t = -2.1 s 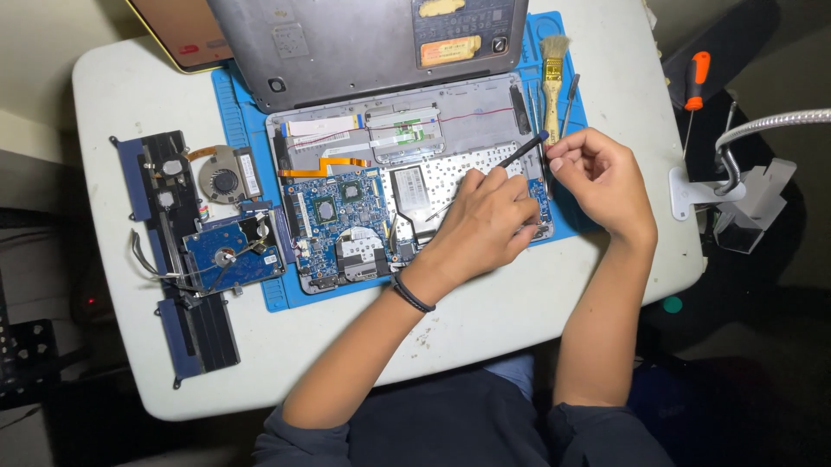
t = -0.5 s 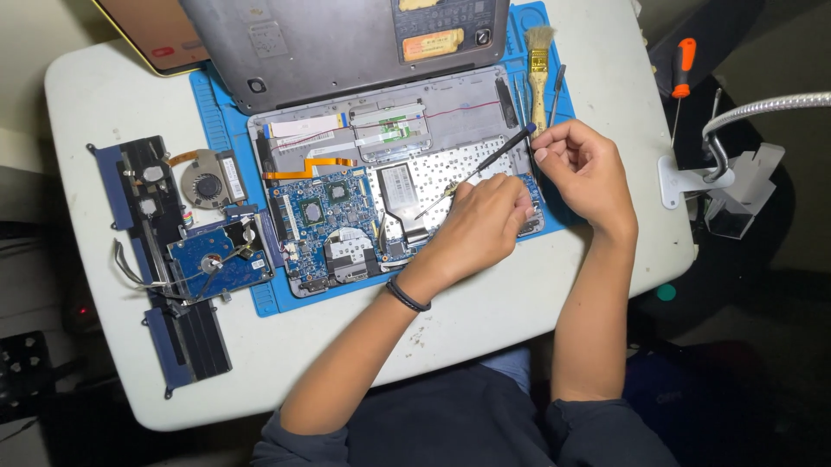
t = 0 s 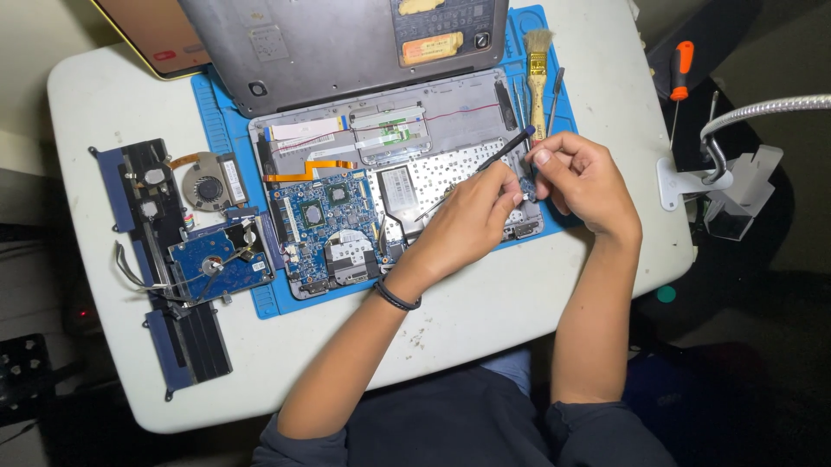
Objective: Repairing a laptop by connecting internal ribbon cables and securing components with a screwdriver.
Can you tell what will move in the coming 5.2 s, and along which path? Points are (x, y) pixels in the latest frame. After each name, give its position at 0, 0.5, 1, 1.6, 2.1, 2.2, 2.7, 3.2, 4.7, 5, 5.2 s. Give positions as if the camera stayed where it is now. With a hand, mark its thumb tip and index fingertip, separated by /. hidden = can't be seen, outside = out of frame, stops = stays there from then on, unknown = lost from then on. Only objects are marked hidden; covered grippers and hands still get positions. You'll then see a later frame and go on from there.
small blue circuit board: (527, 182) (533, 166) (506, 148) (403, 108) (390, 142) (388, 141) (399, 148) (350, 130) (409, 143) stops
left hand: (512, 194)/(512, 201) (513, 188)/(515, 191) (497, 159)/(501, 155) (418, 111)/(416, 111) (406, 137)/(406, 148) (403, 136)/(404, 149) (405, 142)/(405, 158) (363, 125)/(367, 143) (415, 151)/(412, 123) stops
right hand: (537, 154)/(529, 158) (542, 148)/(541, 128) (512, 128)/(513, 102) (436, 109)/(438, 111) (423, 131)/(424, 129) (423, 131)/(421, 132) (433, 140)/(434, 144) (466, 124)/(470, 128) (437, 147)/(435, 149) (433, 146)/(435, 128) (434, 144)/(438, 129)

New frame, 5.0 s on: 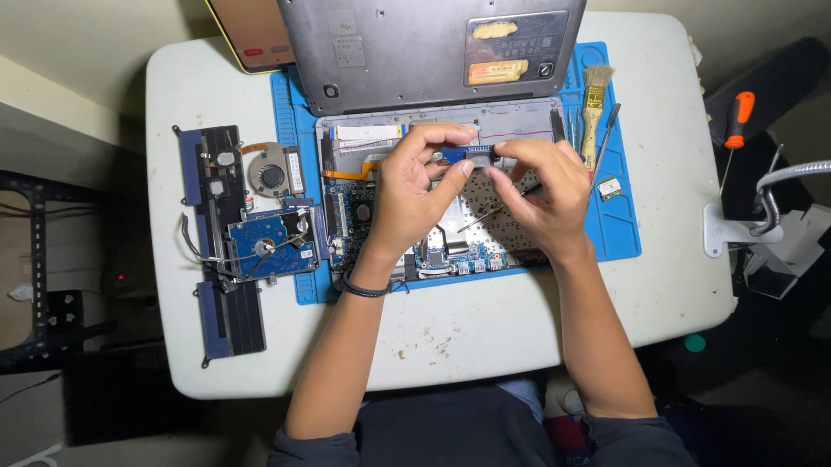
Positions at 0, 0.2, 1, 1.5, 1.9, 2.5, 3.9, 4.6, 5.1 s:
small blue circuit board: (467, 153) (468, 153) (469, 160) (455, 167) (486, 137) (289, 180) (279, 178) stops
black precision screwdriver with blue cap: (501, 206) (501, 206) (501, 206) (501, 206) (501, 206) (501, 206) (515, 194) (525, 185) (525, 167)
left hand: (470, 161)/(468, 136) (470, 163)/(469, 138) (474, 166)/(468, 150) (473, 161)/(464, 153) (448, 177)/(449, 171) (495, 197)/(482, 186) (474, 196)/(466, 194) (489, 210)/(491, 197) (493, 174)/(497, 164)
right hand: (490, 163)/(496, 147) (491, 162)/(498, 148) (498, 163)/(498, 158) (467, 176)/(471, 147) (488, 146)/(491, 122) (311, 189)/(297, 167) (547, 169)/(522, 165) (532, 182)/(534, 180) (533, 160)/(529, 163)

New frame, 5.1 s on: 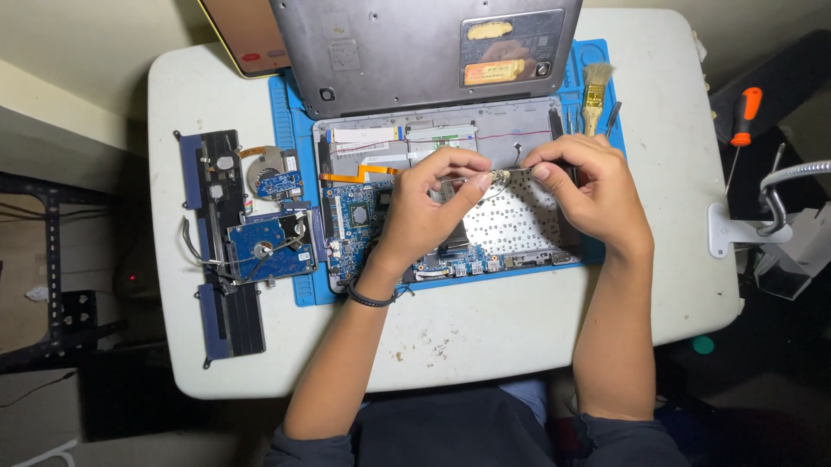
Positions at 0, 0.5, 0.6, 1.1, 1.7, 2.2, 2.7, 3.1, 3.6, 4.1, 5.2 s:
black precision screwdriver with blue cap: (519, 170) (511, 153) (515, 154) (495, 161) (489, 161) (496, 162) (542, 152) (541, 150) (535, 155) (539, 152) (477, 172)
left hand: (488, 177)/(491, 167) (458, 157)/(461, 149) (453, 157)/(455, 150) (430, 178)/(428, 166) (433, 177)/(423, 167) (434, 181)/(427, 169) (429, 180)/(430, 175) (422, 178)/(430, 174) (439, 181)/(444, 176) (442, 187)/(444, 193) (385, 163)/(394, 177)
right hand: (529, 162)/(525, 165) (541, 148)/(550, 141) (550, 145)/(564, 133) (533, 156)/(556, 147) (530, 159)/(550, 148) (539, 155)/(562, 136) (612, 125)/(625, 122) (607, 125)/(621, 122) (601, 132)/(614, 122) (605, 119)/(610, 116) (530, 168)/(525, 166)

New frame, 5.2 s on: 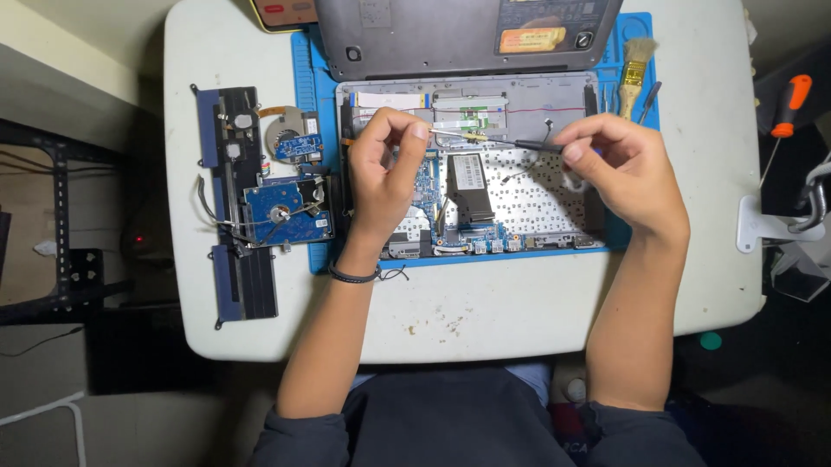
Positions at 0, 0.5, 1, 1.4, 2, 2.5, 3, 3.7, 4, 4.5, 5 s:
black precision screwdriver with blue cap: (517, 143) (525, 134) (542, 134) (539, 135) (559, 142) (566, 133) (546, 142) (540, 147) stops
left hand: (420, 127)/(426, 143) (409, 129)/(437, 130) (435, 170)/(441, 185) (408, 146)/(426, 151) (452, 191)/(484, 183) (464, 208)/(499, 208) (487, 223)/(492, 208) (430, 179)/(452, 200) (427, 177)/(439, 202) stops
right hand: (567, 144)/(561, 143) (537, 143)/(529, 136) (564, 145)/(553, 132) (562, 146)/(552, 133) (582, 157)/(573, 147) (593, 139)/(582, 129) (564, 153)/(554, 139) (509, 232)/(503, 234) (483, 247)/(478, 249) (480, 245)/(481, 256) (486, 238)/(481, 245)

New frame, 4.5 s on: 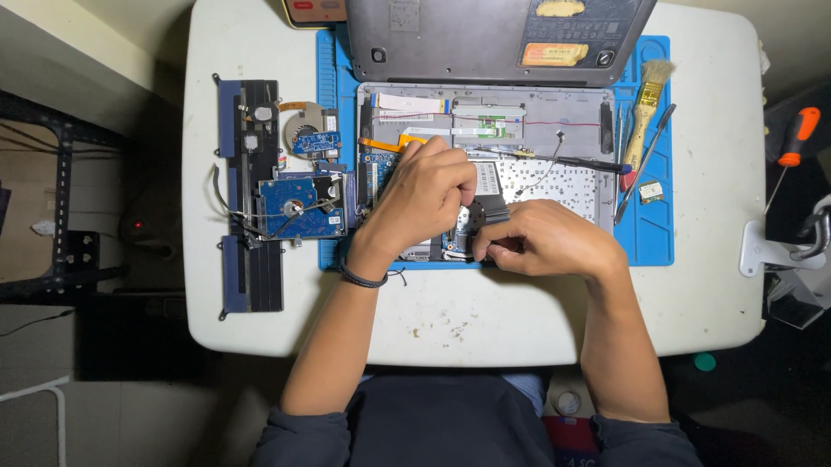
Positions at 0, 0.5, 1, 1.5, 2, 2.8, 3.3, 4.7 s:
black precision screwdriver with blue cap: (556, 160) (556, 160) (556, 160) (556, 160) (556, 160) (556, 160) (551, 156) (443, 223)
left hand: (446, 184)/(455, 208) (444, 184)/(456, 208) (440, 174)/(453, 199) (427, 152)/(451, 162) (312, 120)/(405, 133) (311, 119)/(408, 141) (347, 120)/(433, 147) (327, 121)/(420, 147)
right hand: (491, 252)/(491, 263) (498, 246)/(493, 252) (490, 267)/(485, 230) (491, 270)/(485, 235) (493, 265)/(480, 230) (488, 266)/(480, 232) (565, 170)/(563, 159) (482, 207)/(474, 221)

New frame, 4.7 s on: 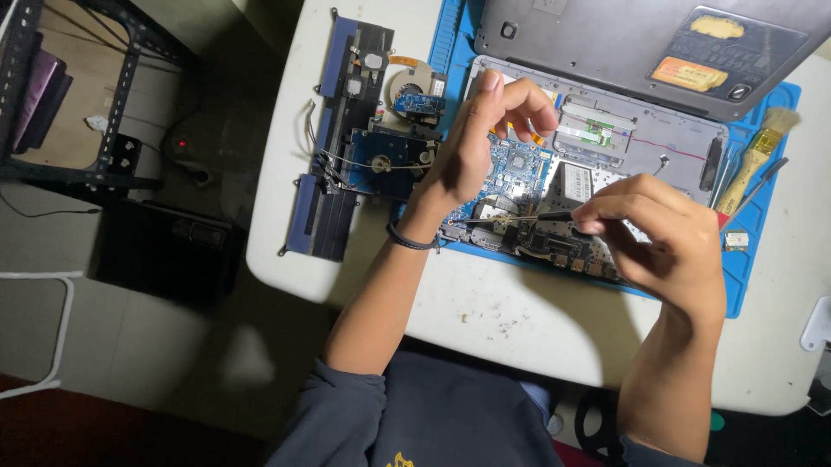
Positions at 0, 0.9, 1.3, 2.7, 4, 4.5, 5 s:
black precision screwdriver with blue cap: (543, 217) (467, 212) hidden hidden hidden hidden hidden
left hand: (490, 80)/(552, 133) (466, 65)/(543, 117) (463, 62)/(536, 120) (512, 103)/(518, 150) (450, 199)/(466, 191) (476, 236)/(454, 222) (500, 230)/(467, 215)
right hand: (593, 210)/(583, 222) (516, 202)/(484, 224) (472, 215)/(469, 191) (500, 182)/(471, 190) (463, 209)/(465, 181) (474, 222)/(461, 217) (496, 211)/(487, 211)

